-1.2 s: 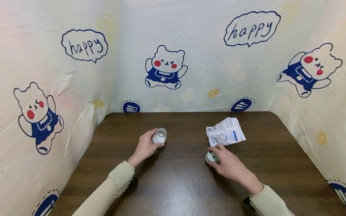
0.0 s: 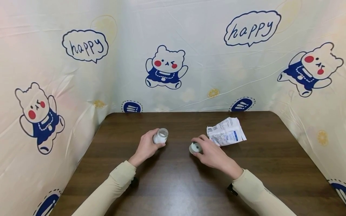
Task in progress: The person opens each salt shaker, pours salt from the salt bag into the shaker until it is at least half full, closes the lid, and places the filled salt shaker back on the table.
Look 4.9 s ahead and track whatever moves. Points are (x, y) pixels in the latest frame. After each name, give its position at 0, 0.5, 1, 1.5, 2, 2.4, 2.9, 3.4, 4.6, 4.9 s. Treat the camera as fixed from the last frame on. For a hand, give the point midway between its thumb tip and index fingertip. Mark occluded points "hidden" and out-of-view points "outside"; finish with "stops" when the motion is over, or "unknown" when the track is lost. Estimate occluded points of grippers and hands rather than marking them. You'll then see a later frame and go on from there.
pale green salt shaker lid: (195, 148) (187, 144) (180, 139) (167, 134) (165, 132) stops
right hand: (187, 148) (180, 143) (172, 139) (161, 134) (159, 133) stops

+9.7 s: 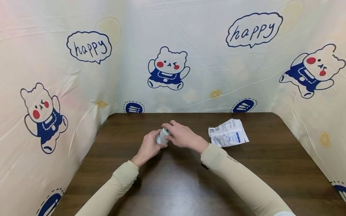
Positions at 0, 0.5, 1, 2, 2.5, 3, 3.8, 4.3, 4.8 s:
right hand: (158, 133) (159, 132) (159, 131) (159, 131) (159, 131) (158, 131) (166, 133) (173, 136) (179, 137)

